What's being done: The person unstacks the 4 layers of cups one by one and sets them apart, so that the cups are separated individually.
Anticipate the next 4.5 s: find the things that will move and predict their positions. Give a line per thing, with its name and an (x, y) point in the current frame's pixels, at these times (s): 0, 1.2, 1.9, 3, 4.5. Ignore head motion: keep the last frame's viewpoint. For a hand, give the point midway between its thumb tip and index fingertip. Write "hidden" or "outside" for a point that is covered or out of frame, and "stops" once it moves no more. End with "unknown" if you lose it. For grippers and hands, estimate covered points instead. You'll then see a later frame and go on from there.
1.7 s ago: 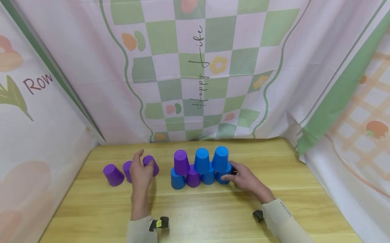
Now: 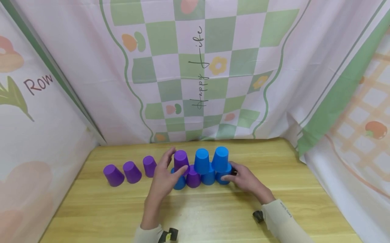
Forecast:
purple plastic cup: (182, 163) (181, 163) (179, 163) (175, 163) (155, 166)
left hand: (189, 157) (190, 158) (188, 158) (183, 158) (164, 162)

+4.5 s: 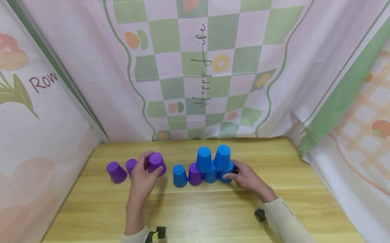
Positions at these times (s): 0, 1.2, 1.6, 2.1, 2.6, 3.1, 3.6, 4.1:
purple plastic cup: (157, 164) (130, 176) (124, 181) (120, 184) (118, 185) stops
left hand: (166, 160) (137, 171) (131, 176) (126, 179) (124, 182) (123, 182) (123, 180) (121, 178)

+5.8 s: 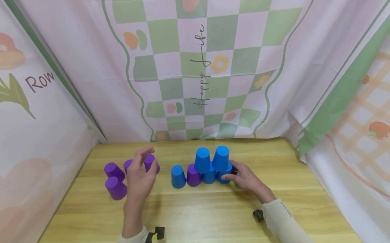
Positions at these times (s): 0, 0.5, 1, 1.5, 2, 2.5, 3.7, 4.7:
blue plastic cup: (202, 161) (202, 161) (202, 161) (202, 161) (203, 160) (203, 160) (195, 161) (181, 161)
left hand: (164, 155) (192, 154) (206, 154) (212, 155) (212, 156) (211, 156) (203, 156) (190, 156)

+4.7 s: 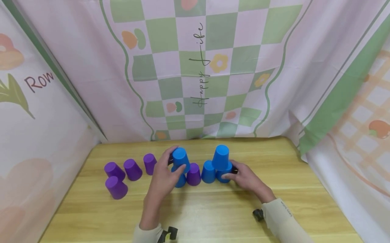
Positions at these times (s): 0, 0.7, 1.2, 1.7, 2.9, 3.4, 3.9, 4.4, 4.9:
blue plastic cup: (180, 161) (164, 164) (156, 166) (144, 171) (139, 178) (140, 179) (139, 181) stops
left hand: (190, 156) (173, 159) (165, 161) (153, 165) (147, 172) (147, 174) (147, 175) stops

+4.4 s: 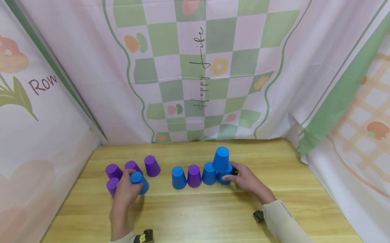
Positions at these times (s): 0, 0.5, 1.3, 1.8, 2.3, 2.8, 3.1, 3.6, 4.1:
left hand: (146, 178) (146, 178) (144, 171) (153, 161) (172, 158) (200, 155) (217, 154) (231, 150) (235, 152)

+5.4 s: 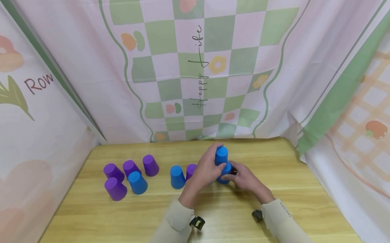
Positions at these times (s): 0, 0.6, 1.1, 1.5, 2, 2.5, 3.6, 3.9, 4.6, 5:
blue plastic cup: (221, 158) (219, 156) (214, 154) (207, 153) (187, 153) (170, 156) (153, 163) (153, 166) (158, 171) (160, 173)
left hand: (233, 153) (231, 152) (226, 149) (219, 148) (198, 148) (180, 150) (163, 156) (163, 159) (166, 163) (168, 165)

